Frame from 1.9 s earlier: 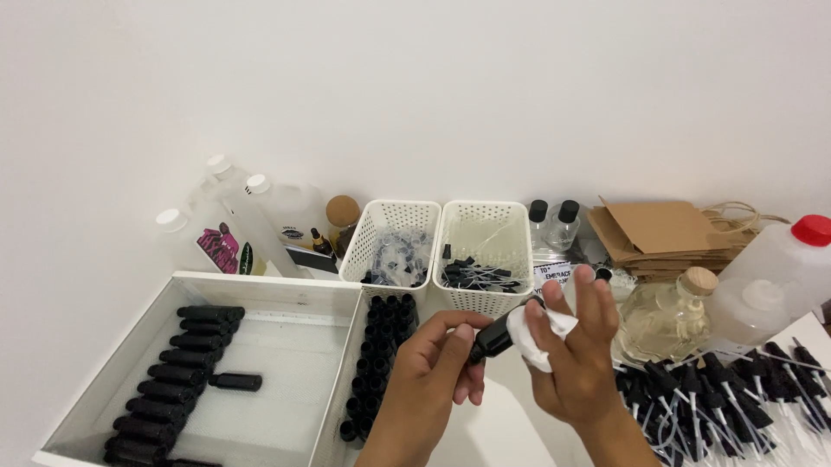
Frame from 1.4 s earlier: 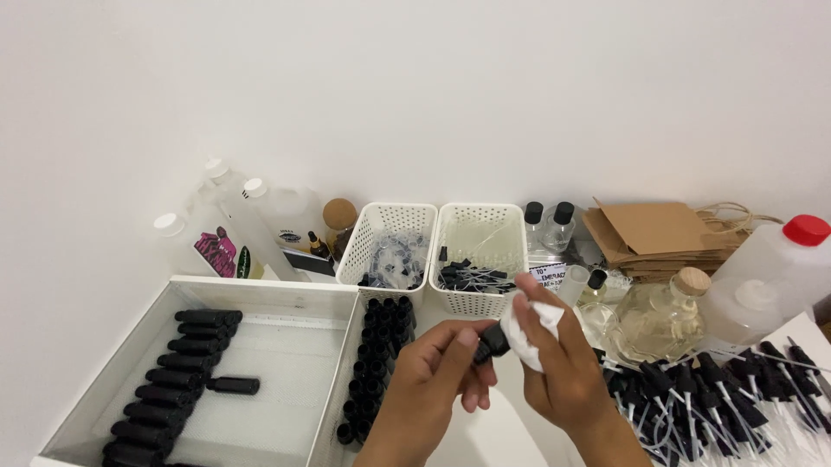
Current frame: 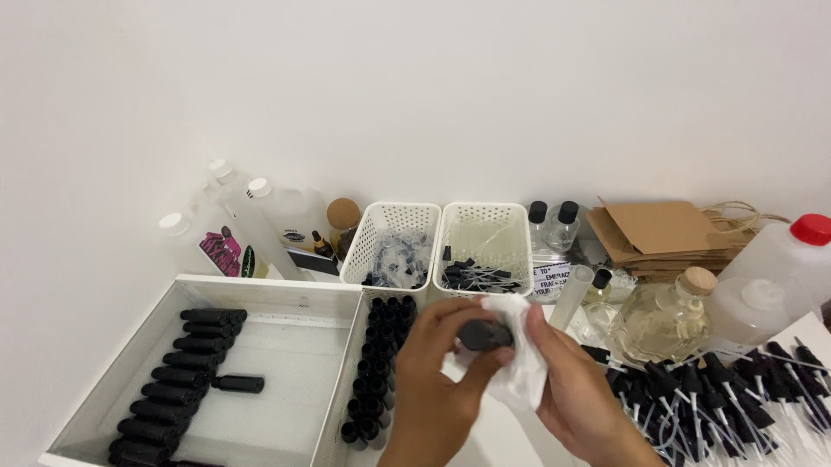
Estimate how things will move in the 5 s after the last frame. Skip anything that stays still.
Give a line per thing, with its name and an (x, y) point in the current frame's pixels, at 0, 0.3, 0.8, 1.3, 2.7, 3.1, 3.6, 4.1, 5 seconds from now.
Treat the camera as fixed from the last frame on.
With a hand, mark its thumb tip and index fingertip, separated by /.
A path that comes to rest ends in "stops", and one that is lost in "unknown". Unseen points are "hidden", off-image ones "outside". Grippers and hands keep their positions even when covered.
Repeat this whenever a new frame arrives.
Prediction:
white tissue: (519, 350) (526, 319) (554, 327) (587, 334) (421, 362) (445, 355) (485, 356) (495, 364) (536, 354)
small black bottle: (484, 336) (519, 376) (533, 373) (511, 334) (425, 356) (429, 354) (429, 354) (429, 354) hidden
small black bottle: (239, 384) (239, 384) (239, 384) (239, 384) (239, 384) (254, 378) (271, 371) (308, 308) (518, 332)
left hand: (504, 350)/(492, 318) (529, 374)/(527, 348) (518, 345)/(531, 403) (513, 362)/(502, 344) (288, 355)/(302, 320) (225, 360)/(247, 333) (253, 379)/(265, 372) (303, 331)/(301, 295) (521, 348)/(499, 301)
right hand: (533, 309)/(486, 302) (540, 315)/(536, 357) (564, 332)/(545, 337) (576, 335)/(552, 315) (410, 372)/(414, 373) (428, 361)/(431, 350) (468, 353)/(465, 348) (480, 359)/(472, 351) (542, 332)/(506, 339)

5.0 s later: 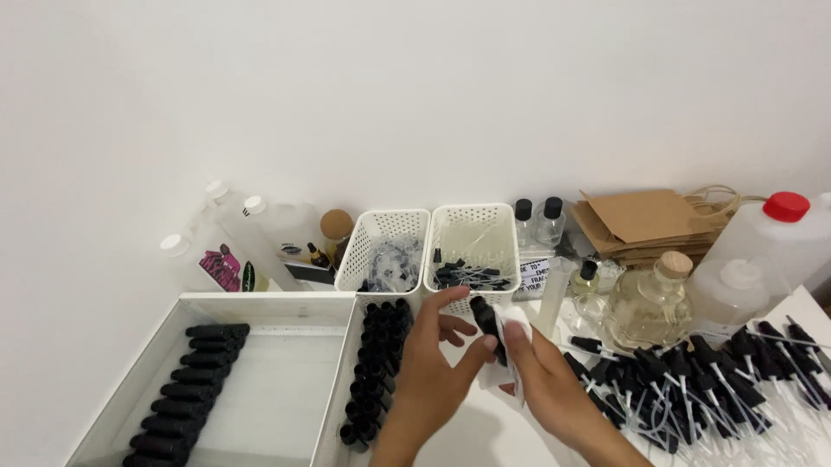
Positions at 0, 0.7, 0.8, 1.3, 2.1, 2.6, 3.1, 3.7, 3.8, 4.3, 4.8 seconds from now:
white tissue: (509, 348) (534, 331) (515, 363) (544, 329) (514, 341) (533, 346) (527, 338) (525, 347) (520, 348) (548, 395) (522, 346)
small black bottle: (490, 328) (501, 355) (491, 376) (522, 349) (485, 344) (506, 356) (497, 343) (508, 364) (504, 360) (502, 378) (491, 344)
left hand: (490, 342)/(470, 299) (513, 372)/(488, 334) (525, 382)/(483, 352) (519, 357)/(514, 363) (496, 352)/(481, 325) (496, 360)/(498, 339) (488, 349)/(475, 347) (496, 363)/(479, 352) (495, 354)/(483, 351) (470, 372)/(461, 364) (471, 346)/(460, 340)
right hand: (511, 327)/(482, 336) (548, 338)/(519, 298) (522, 362)/(500, 340) (548, 327)/(541, 349) (522, 344)/(493, 313) (537, 333)/(524, 376) (531, 346)/(513, 333) (524, 346)/(507, 368) (520, 351)/(512, 372) (523, 345)/(506, 379) (531, 360)/(507, 327)

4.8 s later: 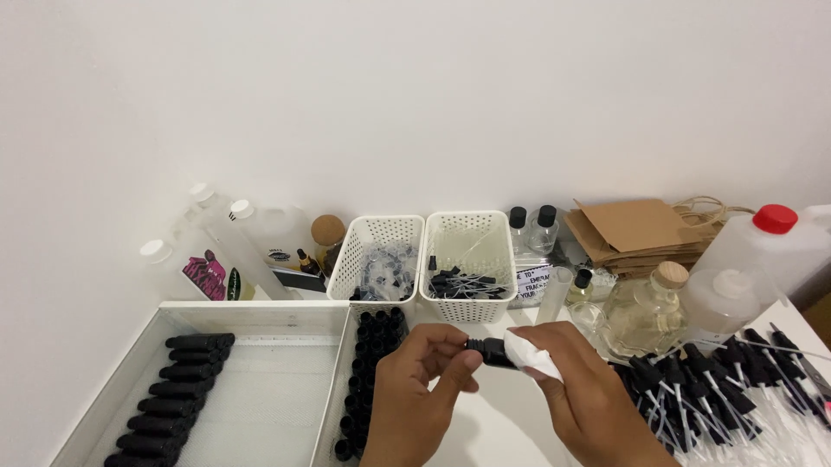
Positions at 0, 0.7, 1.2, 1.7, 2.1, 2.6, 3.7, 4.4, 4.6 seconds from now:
white tissue: (530, 354) (528, 357) (531, 348) (532, 355) (564, 332) (580, 331) stops
small black bottle: (499, 353) (509, 373) (525, 376) (492, 372) (415, 386) hidden (368, 455) stops
left hand: (479, 355)/(466, 348) (499, 378)/(488, 346) (494, 377)/(508, 359) (456, 370)/(459, 353) (406, 394)/(409, 383) (387, 393)/(399, 386) (263, 368)/(259, 366) (159, 451)/(141, 430) (146, 454)/(135, 438)
right hand: (538, 368)/(514, 334) (532, 363)/(527, 376) (529, 343)/(522, 387) (535, 353)/(508, 368) (578, 321)/(546, 341) (595, 320)/(567, 351) (592, 319)/(558, 322) (586, 318)/(550, 326) (586, 317)/(549, 329)

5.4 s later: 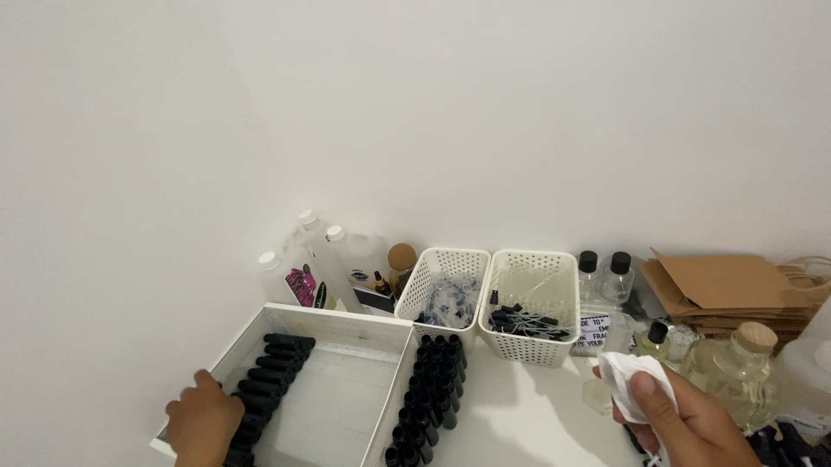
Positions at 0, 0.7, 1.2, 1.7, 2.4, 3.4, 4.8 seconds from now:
white tissue: (634, 384) (566, 383) (550, 377) (556, 383) (566, 385) (547, 345) (548, 347)
small black bottle: hidden (509, 423) (518, 393) (527, 365) (541, 365) (508, 352) (520, 348)
left hand: (224, 402)/(209, 390) (507, 419)/(495, 396) (531, 367)/(536, 357) (521, 354)/(516, 351) (541, 367)/(535, 366) (516, 360)/(508, 377) (494, 344)/(497, 355)
right hand: (641, 371)/(603, 372) (581, 376)/(570, 370) (556, 394)/(553, 358) (556, 387)/(543, 362) (561, 396)/(542, 349) (526, 371)/(531, 329) (557, 374)/(547, 336)

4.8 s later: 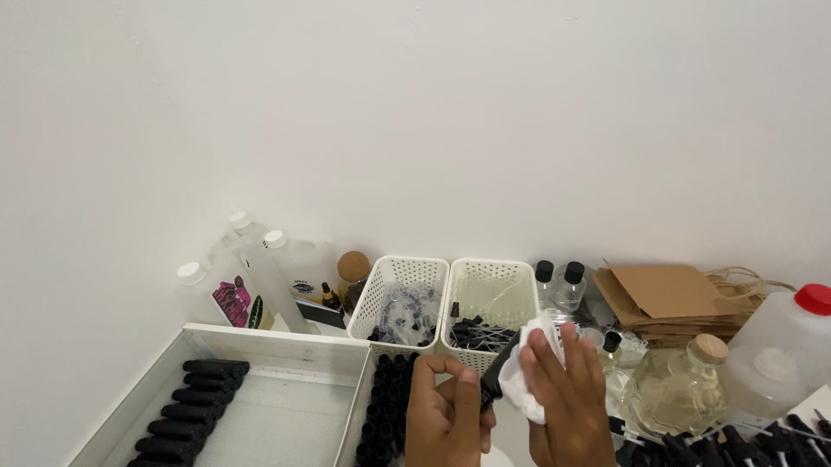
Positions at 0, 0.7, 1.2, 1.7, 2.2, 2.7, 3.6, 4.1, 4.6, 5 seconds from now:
white tissue: (527, 370) (531, 376) (515, 384) (520, 384) (528, 399) (530, 393) (586, 385) (576, 386) (563, 389) (545, 425)
small black bottle: (497, 372) (498, 377) (493, 364) (488, 370) (493, 374) (484, 370) (542, 391) (527, 394) (526, 408) (465, 441)
left hand: (469, 368)/(471, 380) (495, 385)/(503, 356) (476, 371)/(501, 368) (459, 364)/(479, 415) (483, 375)/(471, 371) (492, 385)/(486, 340) (527, 415)/(511, 366) (528, 422)/(508, 369) (519, 430)/(513, 406) outside/(468, 399)
right hand: (535, 398)/(529, 360) (526, 403)/(528, 353) (517, 413)/(513, 368) (525, 416)/(517, 369) (535, 381)/(513, 360) (558, 368)/(532, 355) (595, 377)/(577, 367) (580, 377)/(560, 369) (582, 371)/(555, 361) (576, 389)/(521, 365)

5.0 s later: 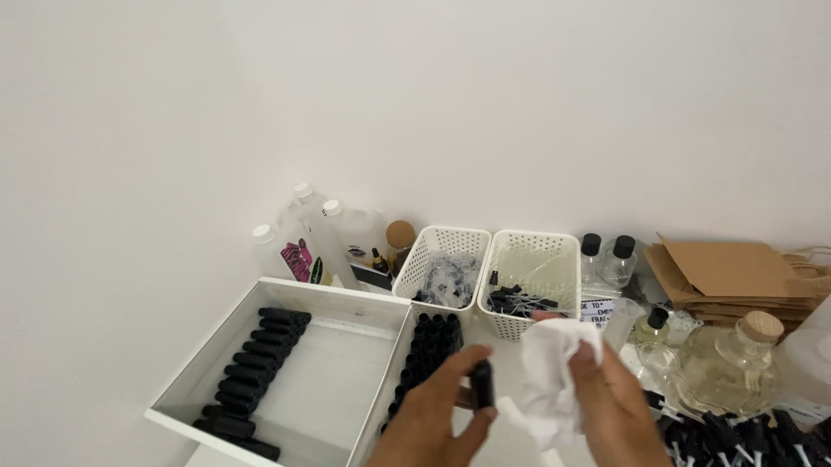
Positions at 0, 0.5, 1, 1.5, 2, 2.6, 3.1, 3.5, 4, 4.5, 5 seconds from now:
white tissue: (556, 376) (605, 372) (608, 370) (603, 369) (602, 366) (602, 369) (614, 359) (609, 358) (613, 357) (567, 338) (555, 356)
small black bottle: (482, 385) (430, 421) (423, 428) (416, 434) (409, 440) (409, 440) (409, 440) (409, 440) (409, 440) hidden hidden
small black bottle: hidden hidden hidden hidden hidden hidden hidden hidden hidden (515, 365) (533, 349)
left hand: (489, 417)/(488, 350) (441, 439)/(433, 419) (414, 411)/(441, 394) (427, 416)/(445, 396) outside/(486, 425) outside/(492, 448) (302, 378)/(294, 386) (247, 415)/(235, 400) (241, 369)/(229, 361) (501, 359)/(488, 347) (523, 335)/(516, 328)
right hand: (587, 345)/(541, 323) (644, 334)/(591, 308) (642, 333)/(592, 307) (638, 335)/(588, 309) (638, 331)/(586, 307) (635, 333)/(586, 311) (646, 325)/(602, 302) (640, 323)/(597, 304) (645, 323)/(600, 304) (579, 334)/(561, 293) (559, 348)/(545, 370)

